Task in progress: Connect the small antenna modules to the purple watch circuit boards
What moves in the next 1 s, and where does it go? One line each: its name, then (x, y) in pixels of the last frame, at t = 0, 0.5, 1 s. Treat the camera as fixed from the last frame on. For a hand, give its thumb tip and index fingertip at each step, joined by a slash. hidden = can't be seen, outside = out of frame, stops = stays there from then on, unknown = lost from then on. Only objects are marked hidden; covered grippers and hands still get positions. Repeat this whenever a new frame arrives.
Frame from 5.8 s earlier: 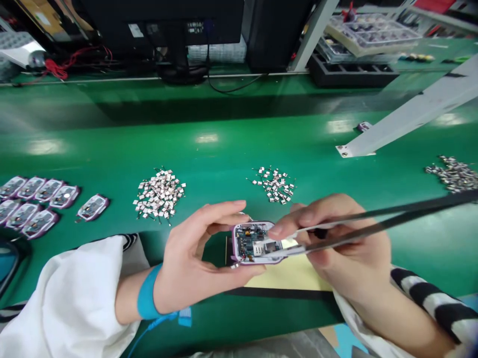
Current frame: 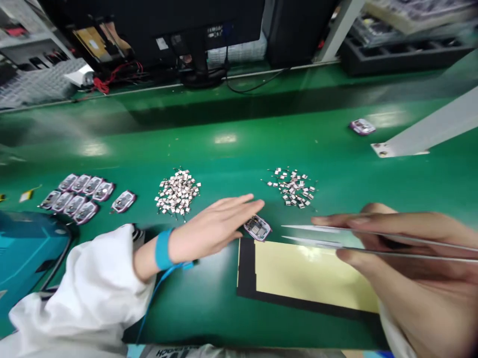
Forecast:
purple watch case with circuit board: (124, 232) (128, 222) (128, 222)
purple watch case with circuit board: (257, 228) (263, 238) (267, 245)
left hand: (237, 233)/(258, 208) (261, 257)/(262, 198) (264, 268)/(266, 222)

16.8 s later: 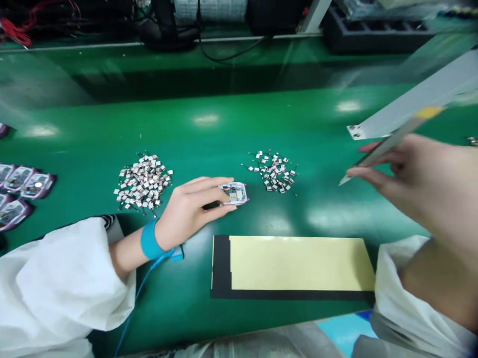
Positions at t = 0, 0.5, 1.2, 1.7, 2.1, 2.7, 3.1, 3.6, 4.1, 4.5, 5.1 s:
purple watch case with circuit board: (234, 193) (237, 198) (224, 201) (229, 195) (225, 194) (235, 192) stops
metal tweezers with white tips: (390, 145) (310, 159) (323, 170) stops
left hand: (235, 209)/(231, 206) (253, 176)/(247, 171) (207, 207)/(210, 193) (212, 207)/(218, 204) (218, 212)/(224, 209) (226, 195)/(232, 194) (229, 197)/(233, 198) stops
right hand: (346, 175)/(357, 166) (312, 175)/(311, 167) (234, 216)/(231, 196) (227, 214)/(215, 182) (230, 205)/(226, 208) (230, 202)/(232, 180) (233, 201)/(233, 181) stops

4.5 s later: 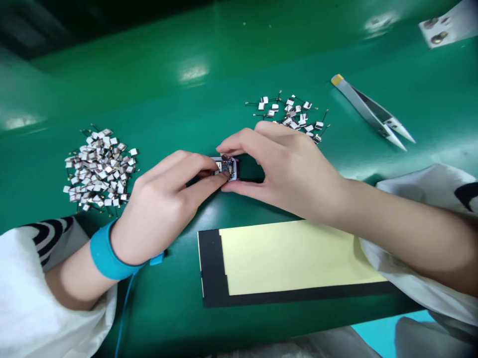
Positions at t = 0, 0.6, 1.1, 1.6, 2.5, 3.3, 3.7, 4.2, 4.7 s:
purple watch case with circuit board: (226, 168) (225, 167) (226, 167) (227, 170) (229, 168) (227, 168) (227, 169) (226, 180) (222, 177)
small black component: hidden hidden hidden (287, 122) (227, 168) (227, 172) (242, 153) (270, 119) hidden
left hand: (220, 183)/(225, 180) (218, 181)/(227, 180) (221, 179)/(226, 183) (218, 180)/(229, 178) (218, 180)/(225, 181) (215, 181)/(220, 183) (214, 180)/(221, 185) (211, 185)/(229, 160) (227, 197)/(232, 138)
right hand: (229, 180)/(223, 152) (228, 181)/(223, 153) (234, 174)/(223, 148) (279, 134)/(245, 115) (235, 169)/(238, 174) (235, 169)/(238, 184) (235, 170)/(243, 188) (252, 137)/(262, 131) (230, 181)/(220, 178)

